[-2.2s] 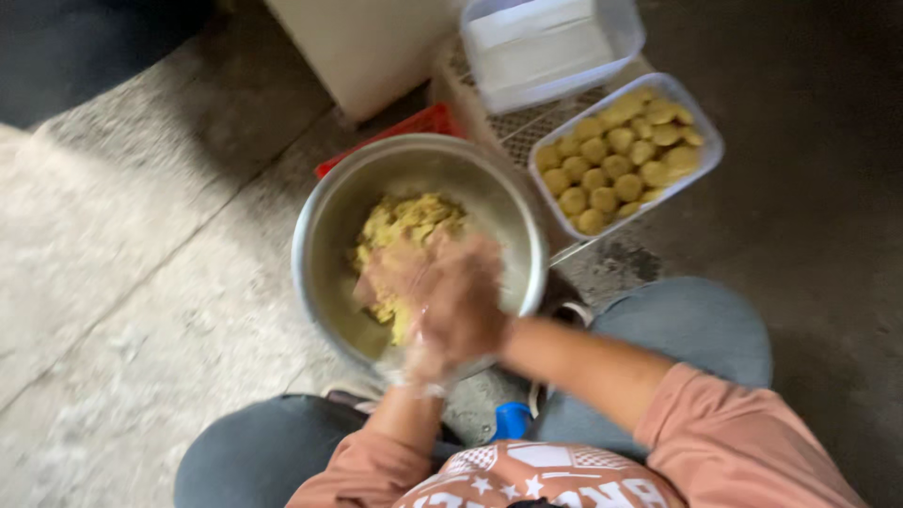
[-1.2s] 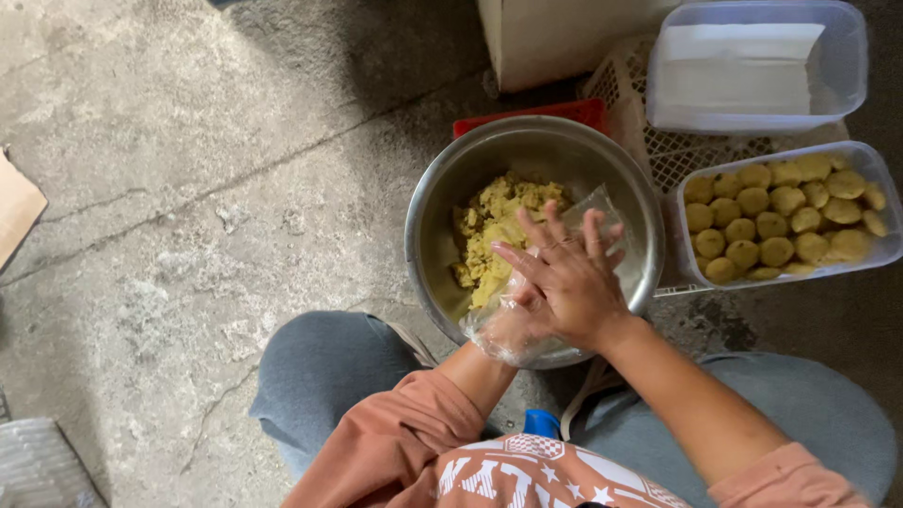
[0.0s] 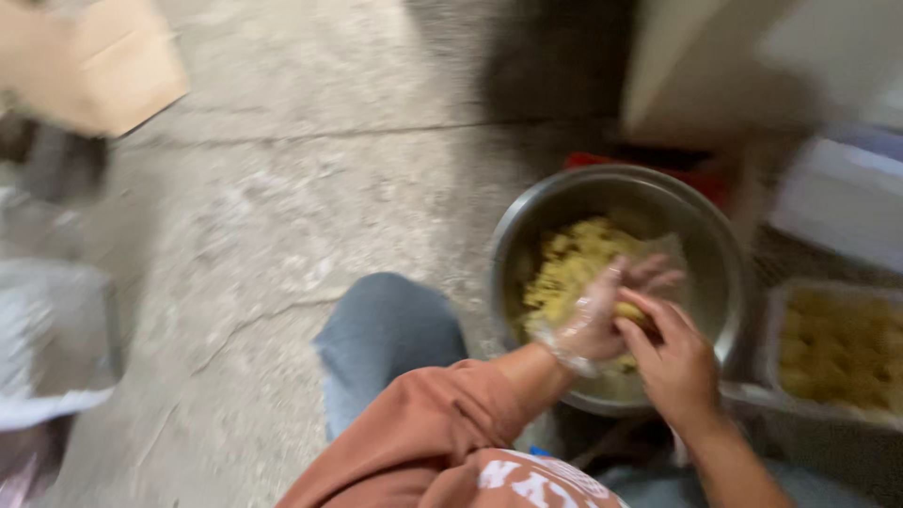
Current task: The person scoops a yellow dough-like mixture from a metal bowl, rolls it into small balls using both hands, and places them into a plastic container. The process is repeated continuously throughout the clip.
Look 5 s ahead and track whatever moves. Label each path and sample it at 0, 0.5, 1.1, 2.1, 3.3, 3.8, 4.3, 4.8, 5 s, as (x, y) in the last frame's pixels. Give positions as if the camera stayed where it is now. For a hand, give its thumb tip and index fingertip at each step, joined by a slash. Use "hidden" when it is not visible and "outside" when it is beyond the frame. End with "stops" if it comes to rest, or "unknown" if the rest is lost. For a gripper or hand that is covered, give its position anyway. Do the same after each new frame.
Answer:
yellow dough ball: (631, 313) outside hidden hidden hidden hidden hidden hidden hidden
yellow dough ball: hidden hidden hidden (679, 333) (700, 283) (688, 297) (715, 295) (727, 300) (733, 302)
left hand: (625, 253)/(673, 257) (611, 248)/(650, 259) (609, 231)/(638, 234) (644, 287)/(638, 294) (625, 265)/(641, 270) (646, 271)/(653, 270) (639, 264)/(657, 276) (656, 269)/(675, 267) (655, 271)/(675, 270)
right hand: (622, 325)/(626, 294) outside outside (689, 320)/(690, 318) (713, 276)/(694, 260) (666, 291)/(674, 277) (730, 262)/(712, 270) (823, 264)/(765, 301) (794, 252)/(744, 284)

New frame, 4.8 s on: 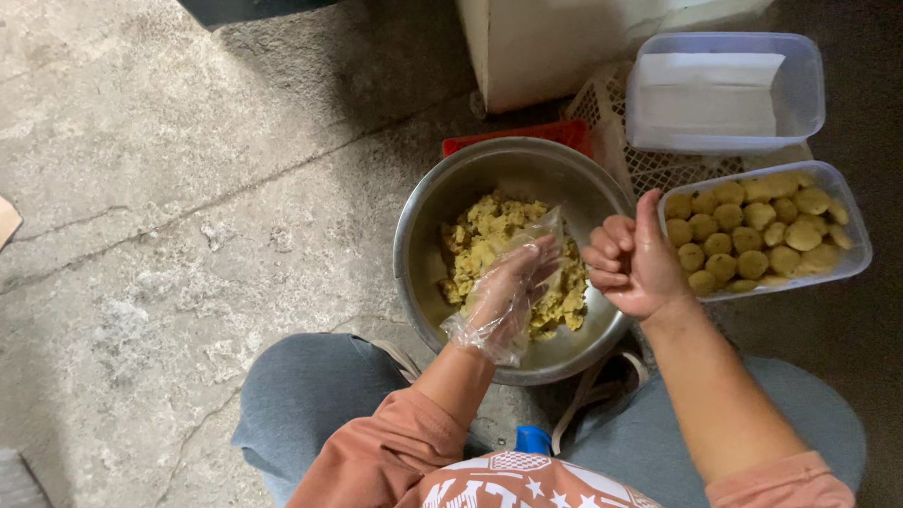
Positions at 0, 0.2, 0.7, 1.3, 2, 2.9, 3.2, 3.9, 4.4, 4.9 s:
yellow dough ball: (604, 253) (607, 255) (617, 259) (634, 256) hidden hidden hidden hidden (541, 292) (675, 271)
left hand: (534, 247)/(554, 236) (535, 248)/(556, 237) (535, 249)/(557, 240) (533, 246)/(556, 235) (530, 240)/(577, 241) (508, 235)/(555, 218) (512, 242)/(564, 222) (567, 290)/(591, 243) (511, 231)/(566, 213) (458, 222)/(500, 194)
right hand: (664, 194)/(632, 244) (636, 193)/(607, 236) (628, 206)/(609, 242) (657, 189)/(630, 238) (617, 236)/(575, 264) (502, 323)/(478, 266) (505, 305)/(495, 243) (510, 287)/(501, 230) (563, 263)/(542, 224) (505, 315)/(493, 285)

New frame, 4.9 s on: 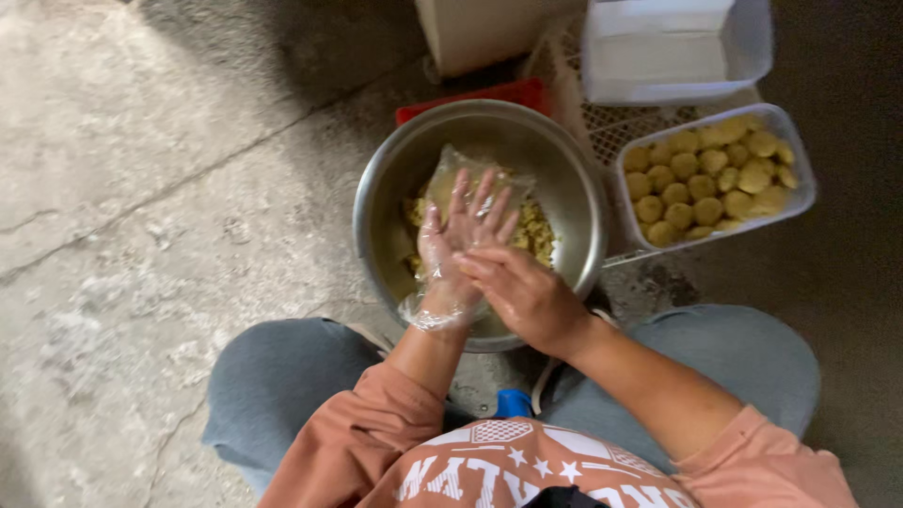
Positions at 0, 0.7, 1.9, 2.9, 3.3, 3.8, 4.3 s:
plastic container full of dough balls: (714, 178) (714, 178) (714, 178) (714, 178) (699, 91) (696, 82) (696, 82)
plastic container lined with white paper: (674, 44) (674, 44) (693, 19) (759, 280) (743, 190) (716, 197) (723, 198)
yellow dough ball: (646, 235) (798, 201) hidden hidden hidden hidden hidden
left hand: (426, 199)/(468, 166) (446, 207)/(482, 188) (473, 210)/(487, 205) (483, 204)/(502, 196) (468, 209)/(490, 203) (450, 199)/(469, 186) (447, 171)/(463, 162)
right hand: (479, 291)/(465, 261) (800, 189)/(807, 183) (693, 98)/(677, 92) (735, 351)/(738, 327) (727, 254)/(713, 242) (717, 264)/(708, 229) (473, 282)/(471, 232)

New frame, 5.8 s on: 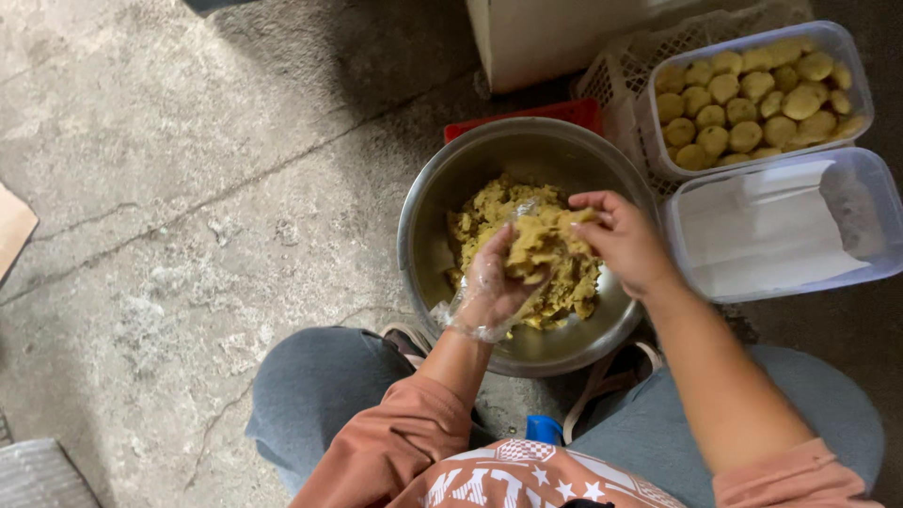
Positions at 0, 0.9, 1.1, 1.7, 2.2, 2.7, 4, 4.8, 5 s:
yellow dough ball: (571, 229) (606, 216) (593, 224) (554, 245) (583, 232) hidden hidden hidden (534, 285)
left hand: (504, 230)/(524, 230) (541, 238)/(556, 226) (556, 251)/(567, 231) (534, 240)/(535, 231) (519, 232)/(529, 226) (508, 215)/(526, 197) (477, 291)/(522, 212) (516, 241)/(559, 211) (501, 226)/(553, 217)
right hand: (568, 229)/(565, 210) (594, 203)/(580, 208) (617, 182)/(592, 226) (535, 260)/(528, 221) (577, 219)/(566, 215) (633, 178)/(607, 234) (490, 305)/(474, 238) (482, 311)/(469, 267) (559, 265)/(528, 227)

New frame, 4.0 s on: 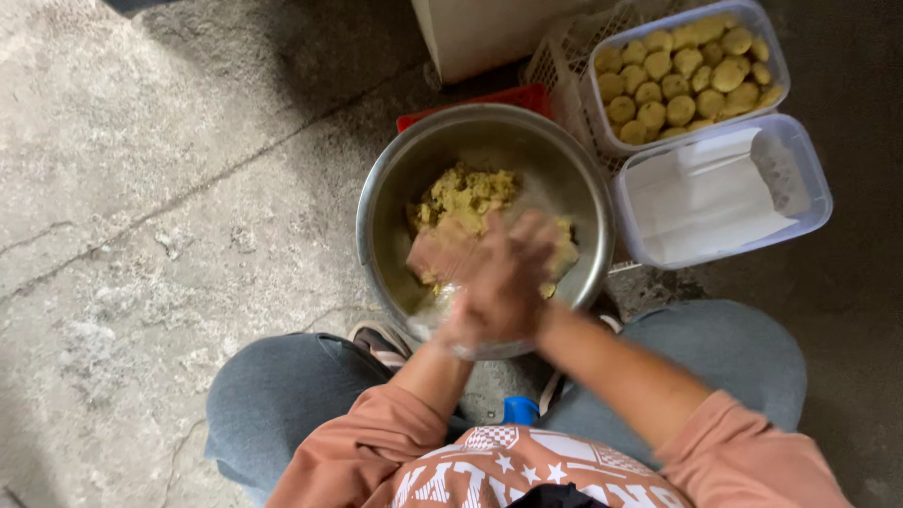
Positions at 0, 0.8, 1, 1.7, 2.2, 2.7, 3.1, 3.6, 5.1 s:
yellow dough ball: hidden hidden (489, 279) (559, 184) (591, 188) (625, 192) stops
yellow dough ball: hidden hidden hidden hidden hidden hidden (551, 233) (495, 243) hidden
left hand: (435, 291)/(474, 206) (475, 234)/(516, 200) (459, 220)/(510, 207) (431, 207)/(470, 182) (434, 203)/(476, 182) (443, 199)/(469, 178) (483, 212)/(486, 204) (476, 208)/(503, 209) (507, 223)/(517, 212)
right hand: (451, 303)/(429, 235) (444, 309)/(428, 264) (514, 259)/(482, 221) (550, 197)/(548, 177) (611, 191)/(620, 185) (537, 257)/(550, 229) (544, 221)/(549, 212) (504, 260)/(484, 230) (519, 221)/(502, 215)

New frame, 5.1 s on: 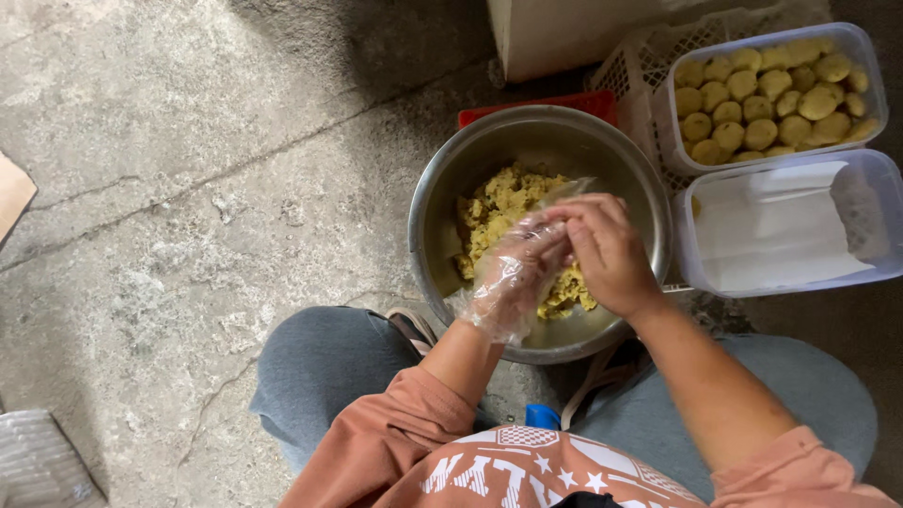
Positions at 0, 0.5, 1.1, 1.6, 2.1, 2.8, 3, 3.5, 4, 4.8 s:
yellow dough ball: hidden (575, 237) (635, 221) (636, 211) (638, 225) hidden hidden hidden hidden (541, 267)
left hand: (561, 223)/(571, 214) (551, 225)/(547, 217) (549, 230)/(555, 200) (511, 199)/(536, 184) (520, 203)/(550, 187) (550, 232)/(594, 226) (532, 217)/(589, 203) (518, 219)/(563, 200) (536, 227)/(578, 211) (504, 204)/(559, 178)
right hand: (574, 222)/(556, 215) (560, 246)/(557, 211) (655, 186)/(623, 211) (676, 178)/(641, 190) (683, 158)/(654, 212) (523, 282)/(495, 232) (525, 248)/(528, 181) (500, 310)/(481, 235) (512, 274)/(493, 219) (540, 269)/(539, 231)

